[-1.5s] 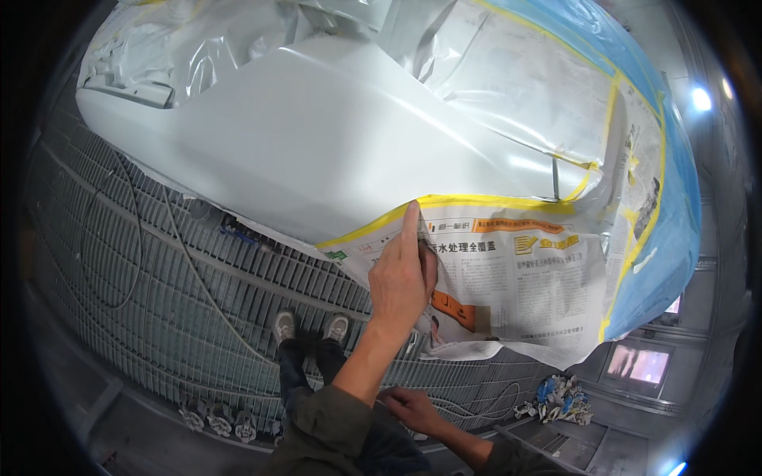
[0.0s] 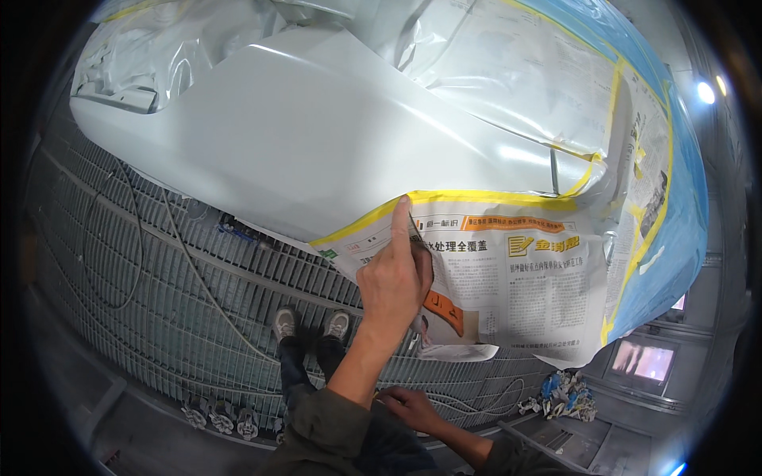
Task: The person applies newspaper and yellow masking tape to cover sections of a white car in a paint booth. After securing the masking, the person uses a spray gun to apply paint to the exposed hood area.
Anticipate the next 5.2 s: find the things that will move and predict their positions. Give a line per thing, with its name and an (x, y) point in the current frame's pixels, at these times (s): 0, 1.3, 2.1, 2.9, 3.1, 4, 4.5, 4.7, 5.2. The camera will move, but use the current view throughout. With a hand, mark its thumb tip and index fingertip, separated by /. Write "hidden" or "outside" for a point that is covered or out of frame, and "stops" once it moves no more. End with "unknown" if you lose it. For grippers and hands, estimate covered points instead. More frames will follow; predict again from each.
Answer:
roll of yellow masking tape: hidden (605, 381) (633, 351) (657, 297) (639, 283) (571, 340) hidden hidden hidden
newspaper sheet with orange and yellow headline: (494, 276) (519, 300) (583, 322) (574, 310) (576, 313) (571, 292) (576, 313) (578, 311) (616, 311)
left hand: (411, 251)/(396, 200) (500, 348)/(537, 276) (538, 378)/(577, 276) (560, 313)/(552, 305) (574, 310)/(569, 299) (544, 312)/(536, 311) (550, 274)/(526, 276) (552, 285)/(526, 281) (557, 298)/(551, 278)
right hand: (383, 400)/(377, 396) (568, 399)/(585, 380) (580, 414)/(592, 398) (607, 320)/(618, 301) (587, 305)/(595, 294) (580, 361)/(587, 320) (592, 275)/(598, 282) (599, 278)/(605, 287) (597, 288)/(604, 295)

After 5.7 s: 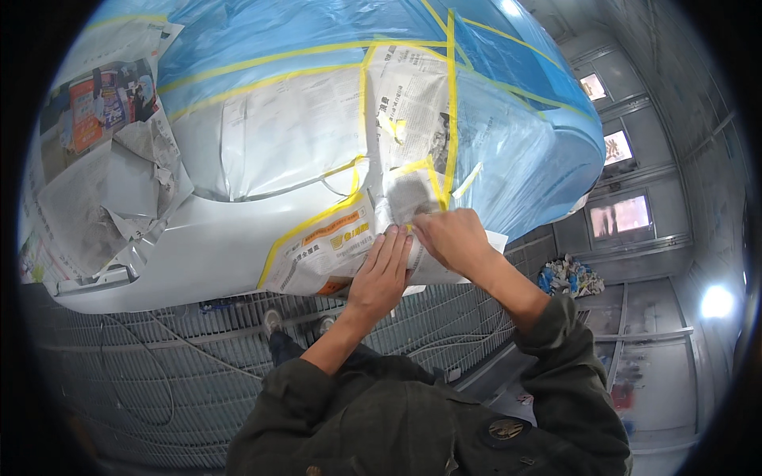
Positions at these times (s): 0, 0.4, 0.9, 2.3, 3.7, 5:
left hand: (408, 270)/(407, 238) (419, 275)/(415, 237) (450, 258)/(448, 234) (451, 268)/(460, 239) (355, 196)/(351, 192) (389, 234)/(375, 214)
right hand: (419, 233)/(425, 223) (451, 206)/(457, 209) (493, 238)/(490, 218) (472, 234)/(475, 233) (397, 285)/(390, 290) (402, 261)/(397, 272)

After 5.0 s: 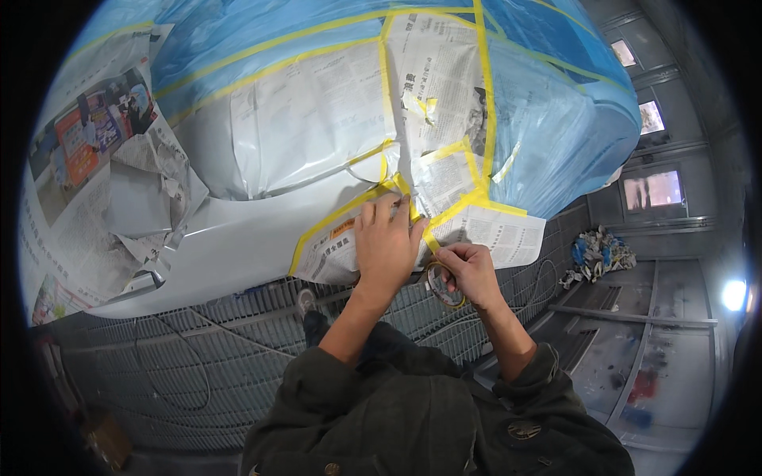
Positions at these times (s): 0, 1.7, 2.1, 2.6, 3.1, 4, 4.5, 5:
roll of yellow masking tape: (445, 286) (415, 298) (435, 317) (445, 305) (405, 288) (394, 269) hidden hidden
short strip of yellow masking tape: hidden hidden (426, 314) (405, 258) (391, 227) (380, 200) (383, 193) (379, 189)
left hand: (423, 222)/(406, 201) (406, 287)/(400, 279) (419, 314)/(414, 306) (390, 278)/(389, 261) (386, 264)/(381, 243) (380, 247)/(368, 222) (388, 244)/(381, 238) (385, 240)/(378, 233)
right hand: (438, 250)/(432, 261) (416, 298)/(411, 260) (441, 316)/(436, 315) (475, 272)/(455, 266) (410, 232)/(408, 211) (385, 197)/(390, 194) (383, 192)/(392, 192) (386, 191)/(395, 192)

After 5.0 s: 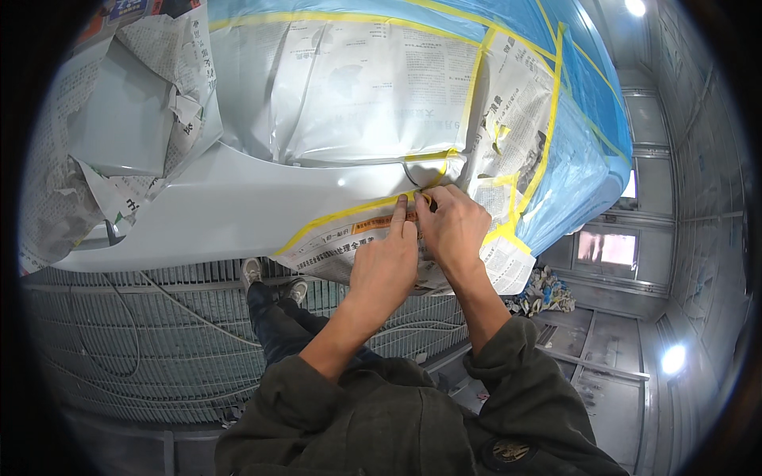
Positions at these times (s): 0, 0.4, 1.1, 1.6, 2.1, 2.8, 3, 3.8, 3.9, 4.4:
roll of yellow masking tape: hidden hidden hidden hidden (437, 304) (443, 321) (454, 332) (515, 239) stops
short strip of yellow masking tape: hidden hidden hidden hidden hidden (441, 311) (460, 325) (436, 195) (432, 186) (415, 168)
left hand: (405, 248)/(399, 239) (406, 247)/(399, 237) (401, 245)/(396, 237) (420, 235)/(420, 227) (419, 260)/(424, 258) (440, 305)/(437, 300) (456, 327)/(458, 326) (437, 193)/(435, 164) (439, 183)/(436, 159) (406, 151)/(400, 142)
right hand: (421, 197)/(430, 201) (426, 194)/(442, 198) (481, 218)/(496, 230) (486, 257)/(488, 263) (463, 299)/(444, 300) (445, 321)/(434, 308) (476, 309)/(461, 306) (453, 222)/(451, 216) (442, 212)/(439, 210) (426, 190)/(425, 190)

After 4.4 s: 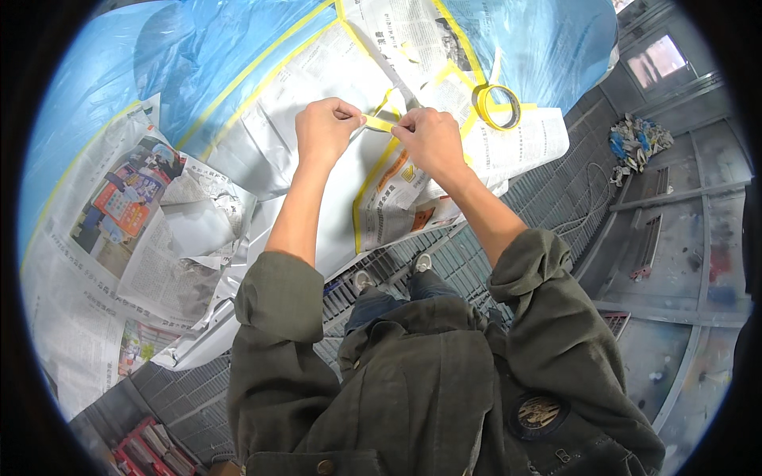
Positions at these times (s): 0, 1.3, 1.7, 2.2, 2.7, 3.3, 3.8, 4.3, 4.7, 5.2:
roll of yellow masking tape: (498, 107) (498, 107) (498, 107) (498, 107) (498, 107) (498, 107) (498, 107) (497, 106) (466, 120) (417, 132)
left hand: (362, 120)/(355, 118) (363, 122)/(363, 120) (364, 122)/(365, 119) (366, 121)/(365, 117) (360, 122)/(356, 120) (373, 131)/(362, 127) (398, 133)/(371, 121) (359, 126)/(356, 127) (359, 117)/(363, 115) (399, 129)/(397, 125)
right hand: (398, 130)/(402, 130) (402, 132)/(408, 136) (403, 133)/(407, 135) (402, 131)/(410, 133) (413, 124)/(412, 123) (493, 150)/(504, 156) (506, 144)/(515, 146) (495, 132)/(496, 122) (473, 128)/(473, 128) (420, 141)/(417, 128)

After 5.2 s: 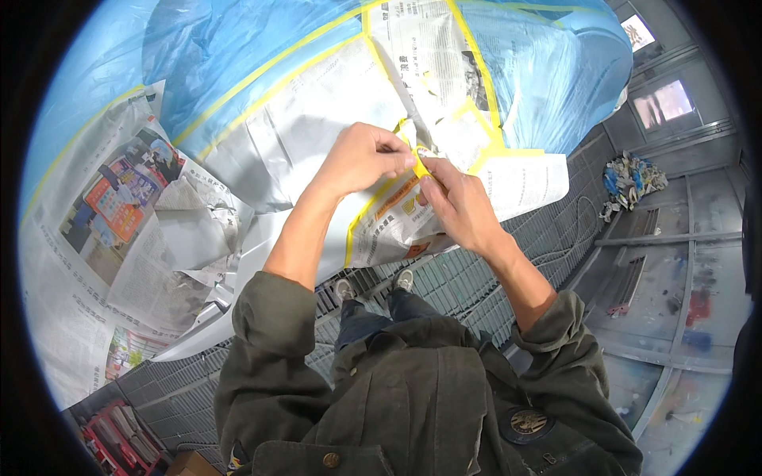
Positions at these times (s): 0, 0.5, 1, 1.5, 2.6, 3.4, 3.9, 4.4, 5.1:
roll of yellow masking tape: (424, 170) (453, 192) (449, 190) (451, 191) (492, 209) (427, 194) (453, 192) stops
left hand: (406, 163)/(403, 157) (372, 142)/(366, 142) (371, 144)/(365, 142) (383, 156)/(377, 148) (397, 158)/(386, 149) (391, 166)/(389, 165) (375, 142)/(369, 139) (373, 143)/(365, 142) (385, 146)/(376, 143)
right hand: (426, 181)/(424, 165) (425, 165)/(427, 179) (429, 169)/(430, 165) (430, 164)/(430, 159) (495, 192)/(489, 200) (429, 189)/(419, 180) (430, 162)/(432, 172) (430, 164)/(431, 171) (425, 159)/(429, 164)

